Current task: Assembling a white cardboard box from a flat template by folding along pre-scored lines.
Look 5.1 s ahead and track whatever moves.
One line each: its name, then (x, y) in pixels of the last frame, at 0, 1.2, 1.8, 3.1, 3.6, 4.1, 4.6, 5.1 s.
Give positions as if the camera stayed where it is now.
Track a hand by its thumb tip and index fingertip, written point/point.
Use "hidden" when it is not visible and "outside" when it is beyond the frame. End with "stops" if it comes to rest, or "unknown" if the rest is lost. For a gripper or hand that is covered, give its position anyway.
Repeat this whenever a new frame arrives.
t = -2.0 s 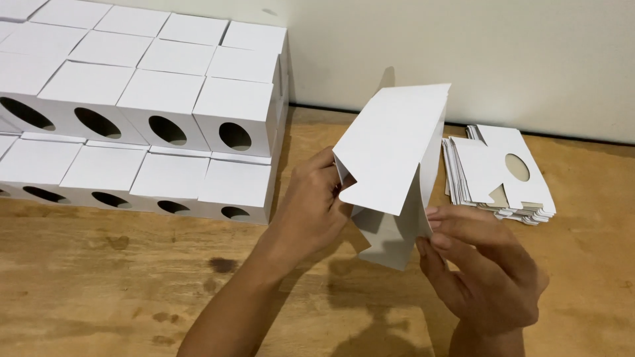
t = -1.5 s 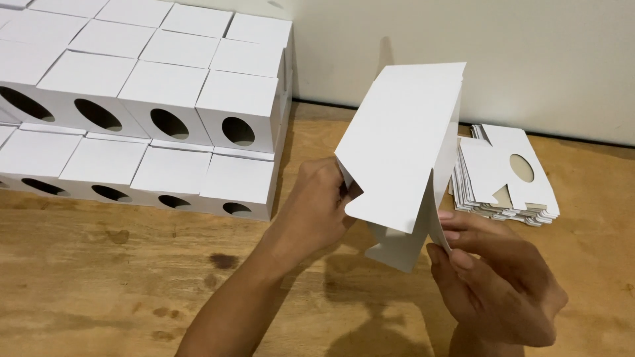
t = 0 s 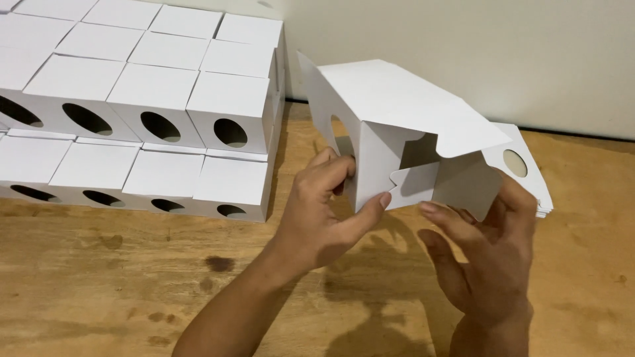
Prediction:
white cardboard box with oval window: (395, 137) (426, 151) (402, 174) (423, 163) (393, 148) (408, 140) stops
left hand: (386, 197)/(358, 204) (415, 244)/(408, 182) (394, 198)/(378, 140) (386, 182)/(350, 139) (383, 187)/(350, 141) (409, 226)/(395, 183) (407, 227)/(389, 187) (405, 236)/(383, 189)
right hand: (431, 226)/(429, 208) (429, 212)/(475, 173) (422, 227)/(484, 247) (445, 210)/(472, 193) (462, 249)/(476, 194) (427, 213)/(471, 198) (442, 220)/(494, 204) (432, 222)/(505, 208)

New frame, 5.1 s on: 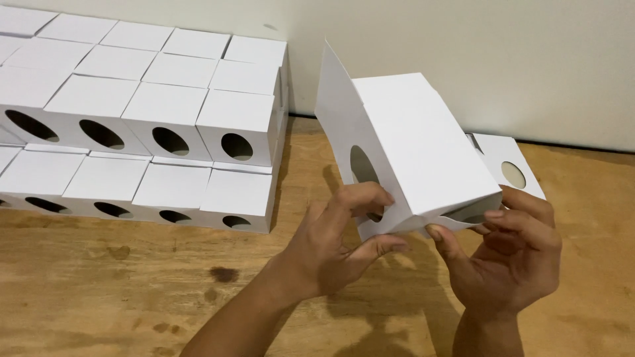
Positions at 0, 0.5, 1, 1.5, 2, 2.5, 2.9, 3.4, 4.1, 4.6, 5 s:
white cardboard box with oval window: (409, 154) (413, 161) (432, 161) (476, 182) (383, 251) (369, 248) (365, 242) (374, 241) (371, 256) (362, 262) (359, 261)
left hand: (404, 244)/(382, 199) (406, 249)/(383, 202) (413, 249)/(386, 207) (461, 275)/(442, 245) (370, 292)/(375, 268) (364, 284)/(368, 272) (357, 281)/(347, 240) (345, 274)/(342, 238) (349, 279)/(339, 257) (369, 316)/(356, 293) (360, 306)/(348, 296)
right hand: (431, 231)/(499, 216) (442, 259)/(497, 205) (457, 256)/(535, 205) (521, 232)/(527, 185) (377, 289)/(381, 267) (379, 278)/(381, 266) (393, 278)/(401, 242) (388, 283)/(425, 239) (379, 306)/(386, 271) (391, 292)/(379, 278) (389, 286)/(383, 282)

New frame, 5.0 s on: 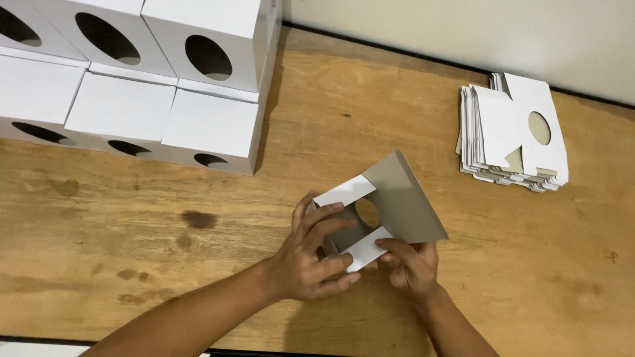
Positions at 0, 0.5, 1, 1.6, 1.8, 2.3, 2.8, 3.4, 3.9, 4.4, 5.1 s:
white cardboard box with oval window: (359, 220) (360, 220) (361, 220) (358, 217) (358, 218) (359, 219) (361, 221) (365, 226) (356, 189) (361, 205) (366, 224)
left hand: (359, 275)/(345, 263) (367, 284)/(351, 262) (365, 284)/(353, 256) (363, 284)/(350, 250) (365, 279)/(347, 251) (363, 277)/(344, 251) (363, 281)/(349, 252) (325, 223)/(329, 180) (344, 225)/(331, 182) (346, 253)/(340, 219) (353, 272)/(340, 243)
right hand: (389, 247)/(381, 242) (376, 255)/(376, 260) (372, 259)/(362, 260) (368, 263)/(359, 272) (383, 249)/(378, 248) (417, 241)/(399, 246) (398, 253)/(390, 243) (396, 271)/(393, 248) (394, 259)/(399, 234) (379, 246)/(379, 236) (379, 259)/(392, 273)

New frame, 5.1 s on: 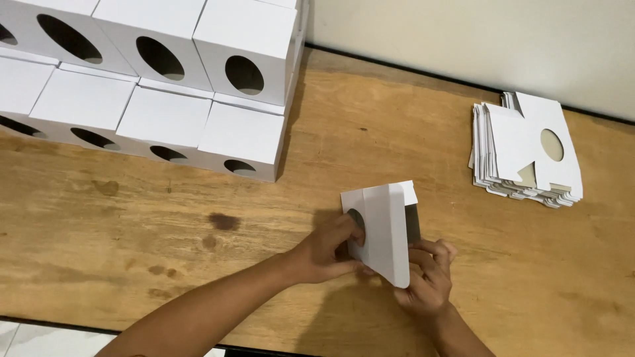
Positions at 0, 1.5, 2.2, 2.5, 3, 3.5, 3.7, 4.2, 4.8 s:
white cardboard box with oval window: (381, 228) (378, 218) (378, 216) (378, 216) (387, 216) (391, 213) (385, 208) (374, 227) (368, 234)
left hand: (368, 274)/(356, 246) (369, 267)/(357, 244) (370, 266)/(355, 241) (369, 262)/(360, 240) (368, 257)/(363, 231) (355, 228)/(361, 205) (351, 219)/(359, 197) (342, 217)/(351, 195) (346, 221)/(353, 217)
right hand: (394, 262)/(406, 276) (412, 255)/(404, 264) (396, 262)/(393, 252) (395, 264)/(399, 244) (395, 261)/(399, 253) (411, 256)/(423, 236) (406, 258)/(420, 221) (399, 273)/(399, 239) (393, 274)/(394, 246)

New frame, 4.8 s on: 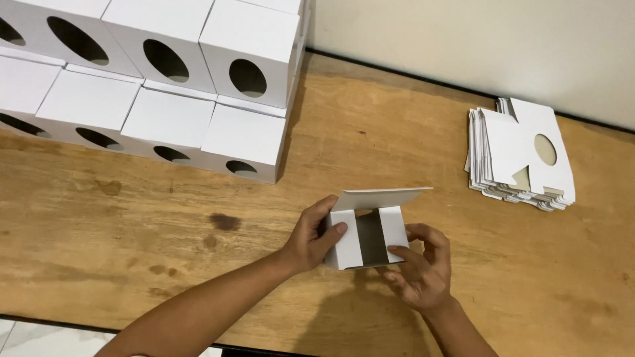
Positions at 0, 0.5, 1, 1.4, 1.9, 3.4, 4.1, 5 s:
white cardboard box with oval window: (367, 234) (367, 234) (369, 234) (378, 238) (378, 243) (377, 241) (378, 241) (382, 236)
left hand: (346, 221)/(352, 218) (346, 221)/(356, 214) (345, 221)/(356, 204) (336, 228)/(355, 219) (341, 249)/(358, 226) (371, 275)/(376, 246) (370, 275)/(374, 247) (373, 275)/(382, 265)
right hand: (391, 273)/(392, 246) (390, 280)/(392, 251) (382, 279)/(387, 250) (388, 278)/(417, 224) (416, 265)/(414, 245) (392, 272)/(396, 252) (387, 290)/(386, 263) (387, 265)/(388, 261)

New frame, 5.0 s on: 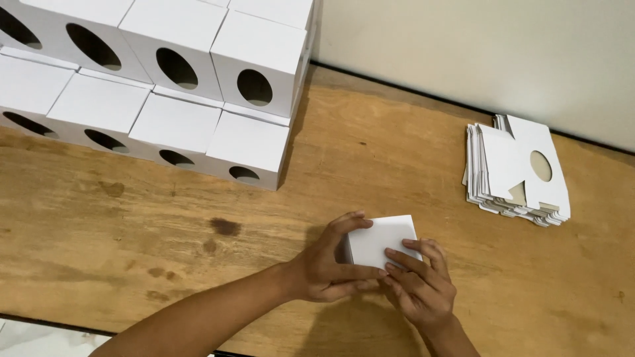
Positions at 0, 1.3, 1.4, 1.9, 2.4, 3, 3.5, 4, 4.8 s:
white cardboard box with oval window: (381, 246) (380, 237) (382, 237) (375, 230) (372, 231) (388, 225) (386, 229) stops
left hand: (372, 284)/(380, 274) (363, 266)/(373, 255) (365, 265)/(372, 259) (377, 269)/(375, 266) (367, 278)/(370, 249) (364, 259)/(368, 229) (360, 251)/(368, 240) (371, 264)/(380, 248) (362, 247)/(356, 206)
right hand: (386, 275)/(387, 271) (411, 255)/(400, 254) (409, 270)/(398, 260) (402, 272)/(394, 266) (404, 261)/(391, 260) (423, 250)/(407, 248) (393, 276)/(396, 249) (389, 263)/(390, 256) (424, 253)/(410, 241)

